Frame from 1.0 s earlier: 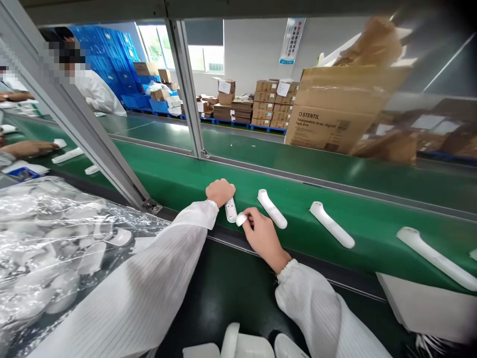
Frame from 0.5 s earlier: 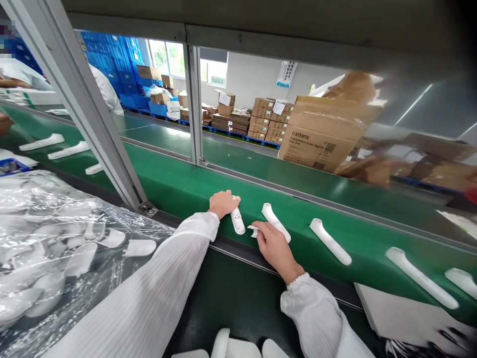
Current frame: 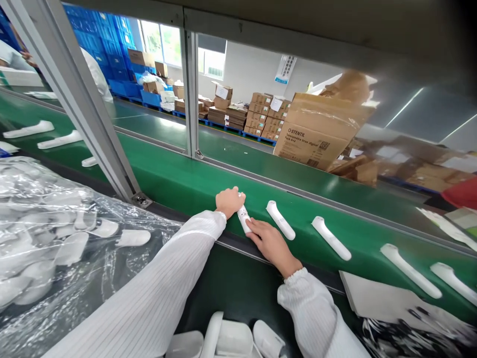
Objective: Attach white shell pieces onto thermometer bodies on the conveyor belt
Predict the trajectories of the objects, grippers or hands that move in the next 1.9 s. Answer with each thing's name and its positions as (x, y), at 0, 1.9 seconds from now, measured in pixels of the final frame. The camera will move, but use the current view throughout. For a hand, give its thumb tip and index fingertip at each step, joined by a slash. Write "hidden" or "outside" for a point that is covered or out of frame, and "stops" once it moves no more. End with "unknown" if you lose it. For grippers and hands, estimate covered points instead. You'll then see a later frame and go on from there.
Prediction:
white thermometer body: (243, 215) (282, 225)
left hand: (242, 193)/(236, 195) (184, 162)/(175, 162)
right hand: (249, 230)/(244, 219) (249, 251)/(238, 238)

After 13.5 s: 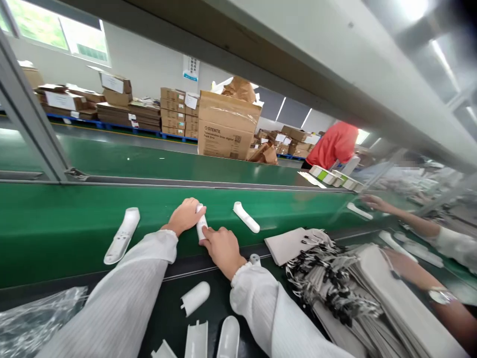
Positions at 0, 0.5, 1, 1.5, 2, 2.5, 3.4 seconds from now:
white thermometer body: (201, 223) (228, 230) stops
white thermometer body: (122, 236) (140, 233) (160, 231) (157, 235) (135, 256) stops
white thermometer body: hidden hidden outside outside outside (63, 246) (50, 259)

